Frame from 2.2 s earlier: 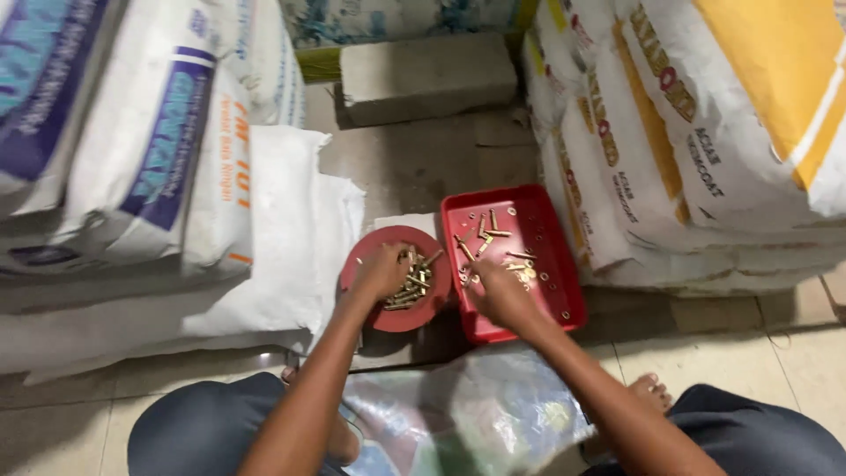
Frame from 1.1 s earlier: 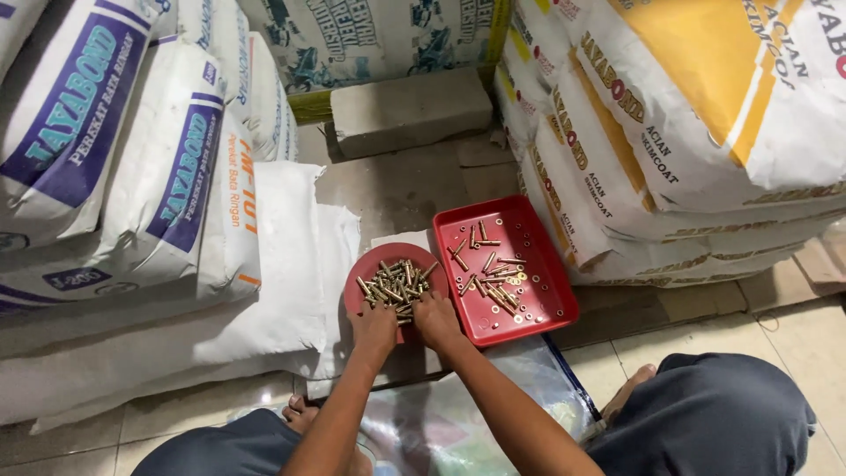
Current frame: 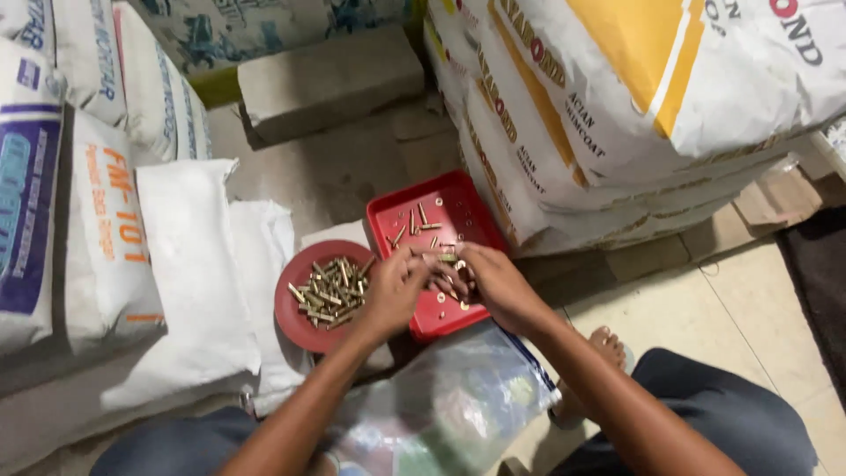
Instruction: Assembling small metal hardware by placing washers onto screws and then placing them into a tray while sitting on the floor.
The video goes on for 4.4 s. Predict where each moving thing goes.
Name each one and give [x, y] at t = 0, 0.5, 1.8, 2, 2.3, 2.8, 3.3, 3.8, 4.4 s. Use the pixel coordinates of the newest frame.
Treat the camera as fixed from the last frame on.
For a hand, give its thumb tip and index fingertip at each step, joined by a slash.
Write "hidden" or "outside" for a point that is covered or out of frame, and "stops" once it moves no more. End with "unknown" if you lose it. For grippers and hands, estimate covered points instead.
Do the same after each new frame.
brass anchor bolt: [446, 258] [449, 257] [443, 255] [442, 253] [446, 259] [449, 241] [471, 228] [453, 245] [448, 247]
left hand: [434, 259]/[444, 252] [444, 261]/[451, 270] [426, 260]/[427, 284] [424, 259]/[427, 283] [431, 262]/[437, 267] [434, 244]/[440, 256] [456, 233]/[455, 249] [432, 244]/[437, 272] [433, 237]/[433, 268]
right hand: [458, 253]/[447, 267] [464, 243]/[466, 281] [462, 246]/[453, 262] [459, 252]/[457, 275] [463, 254]/[456, 269] [466, 241]/[459, 244] [484, 210]/[486, 261] [476, 233]/[471, 247] [469, 240]/[465, 262]

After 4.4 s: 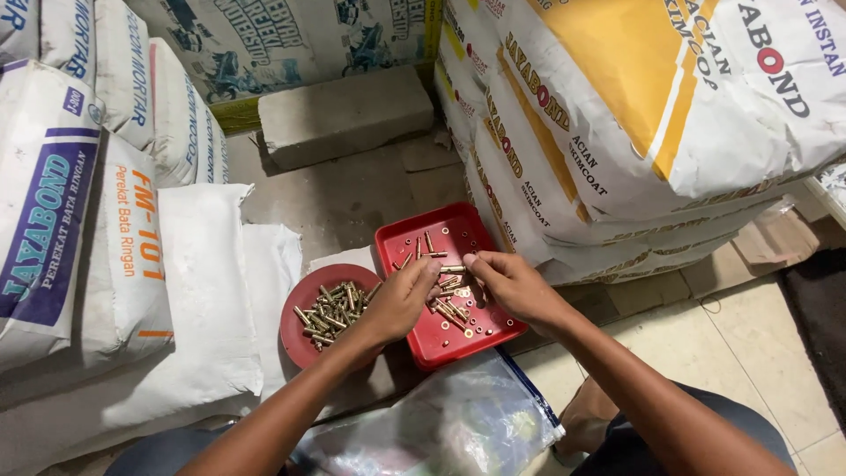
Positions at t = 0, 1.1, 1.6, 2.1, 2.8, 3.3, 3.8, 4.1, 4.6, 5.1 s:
brass anchor bolt: hidden hidden hidden hidden hidden hidden [412, 300] [461, 274] [458, 263] [460, 260]
left hand: [438, 258]/[436, 289] [437, 253]/[439, 285] [434, 252]/[435, 282] [440, 271]/[444, 288] [349, 337]/[348, 328] [343, 360]/[339, 344] [402, 314]/[407, 306] [446, 278]/[453, 288] [445, 258]/[445, 295] [443, 269]/[441, 279]
right hand: [472, 263]/[468, 284] [474, 260]/[467, 261] [468, 263]/[463, 258] [465, 289]/[458, 279] [398, 336]/[390, 323] [371, 342]/[367, 336] [423, 303]/[421, 295] [473, 260]/[468, 277] [473, 253]/[474, 280] [478, 265]/[468, 271]

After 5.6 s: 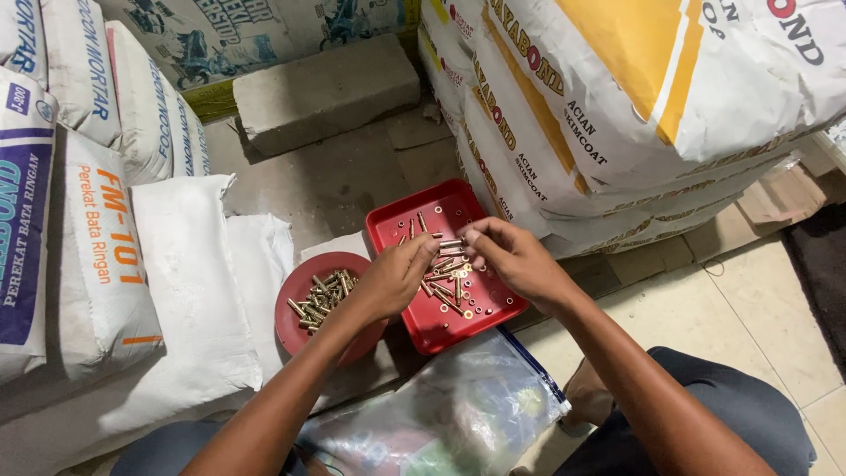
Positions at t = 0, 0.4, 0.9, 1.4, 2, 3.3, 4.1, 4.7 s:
left hand: [433, 246]/[432, 266] [435, 246]/[439, 258] [437, 254]/[447, 250] [436, 248]/[432, 267] [425, 234]/[427, 266] [433, 248]/[441, 244] [432, 241]/[427, 264] [424, 233]/[421, 266]
right hand: [473, 238]/[463, 242] [471, 238]/[464, 230] [472, 239]/[465, 251] [468, 241]/[460, 242] [467, 237]/[462, 244] [468, 231]/[464, 221] [471, 233]/[463, 213] [461, 234]/[459, 209]

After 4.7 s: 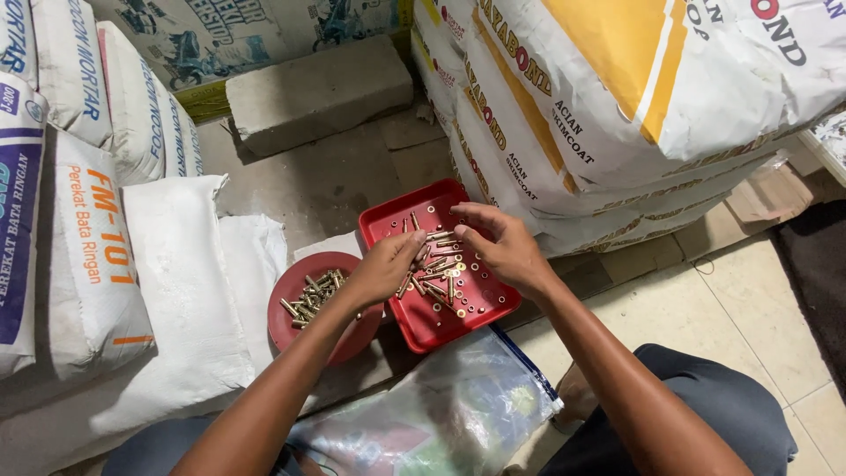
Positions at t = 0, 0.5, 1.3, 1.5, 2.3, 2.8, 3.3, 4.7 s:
brass anchor bolt: hidden hidden hidden hidden [319, 273] [421, 276] [443, 270] [438, 265]
left hand: [418, 233]/[416, 266] [403, 245]/[400, 219] [329, 348]/[329, 331] [320, 354]/[317, 326] [314, 284]/[324, 272] [407, 289]/[417, 283] [427, 276]/[438, 300] [422, 261]/[423, 291]
right hand: [455, 234]/[453, 209] [456, 236]/[459, 207] [350, 340]/[344, 334] [347, 324]/[342, 321] [334, 265]/[339, 265] [436, 260]/[440, 291] [458, 262]/[463, 300] [455, 262]/[447, 259]

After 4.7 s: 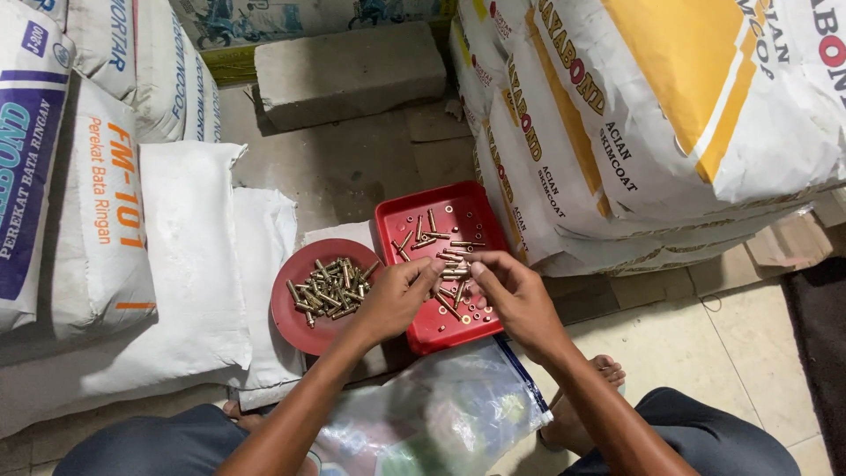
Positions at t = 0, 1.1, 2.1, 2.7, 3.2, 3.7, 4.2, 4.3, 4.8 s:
brass anchor bolt: [455, 271] [457, 270] [460, 264] [464, 267] [467, 278] [468, 285] [466, 284] [467, 283] [471, 277]
left hand: [439, 265]/[435, 295] [441, 276]/[451, 265] [439, 264]/[442, 292] [446, 269]/[444, 292] [448, 284]/[445, 304] [452, 290]/[445, 311] [447, 290]/[441, 303] [448, 288]/[443, 304] [453, 282]/[448, 301]
right hand: [473, 271]/[464, 266] [479, 266]/[468, 274] [481, 267]/[469, 261] [484, 263]/[479, 292] [486, 260]/[485, 299] [487, 280]/[483, 302] [484, 281]/[476, 289] [486, 281]/[481, 285] [492, 275]/[480, 269]

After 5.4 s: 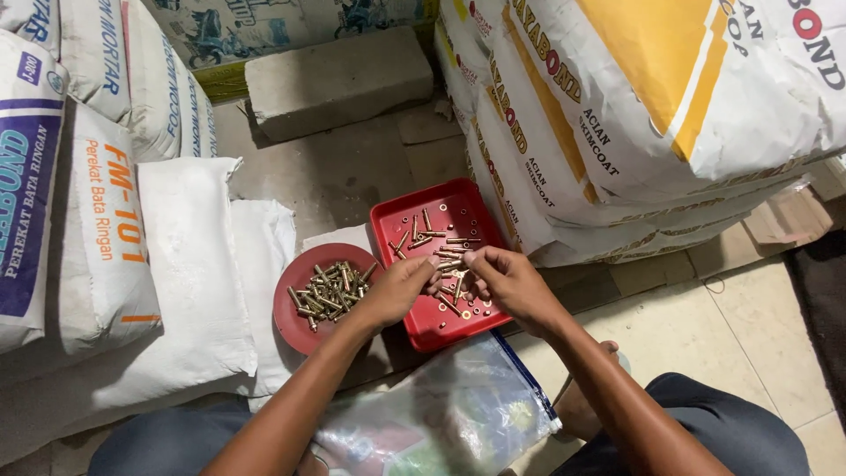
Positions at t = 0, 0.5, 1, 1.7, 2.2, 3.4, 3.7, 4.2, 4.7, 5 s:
brass anchor bolt: [449, 264] [447, 259] [448, 254] [449, 246] [450, 248] [445, 241] hidden hidden hidden hidden
left hand: [433, 260]/[430, 284] [432, 260]/[429, 280] [435, 263]/[440, 256] [431, 251]/[433, 267] [434, 246]/[431, 266] [430, 242]/[428, 258] [435, 267]/[442, 277] [360, 290]/[360, 286] [340, 340]/[341, 328] [341, 338]/[341, 324]
right hand: [474, 262]/[463, 267] [466, 256]/[459, 261] [464, 256]/[457, 254] [464, 252]/[462, 241] [467, 249]/[464, 249] [467, 244]/[465, 225] [474, 232]/[481, 204] [420, 290]/[411, 273] [366, 316]/[360, 306] [372, 319]/[372, 317]

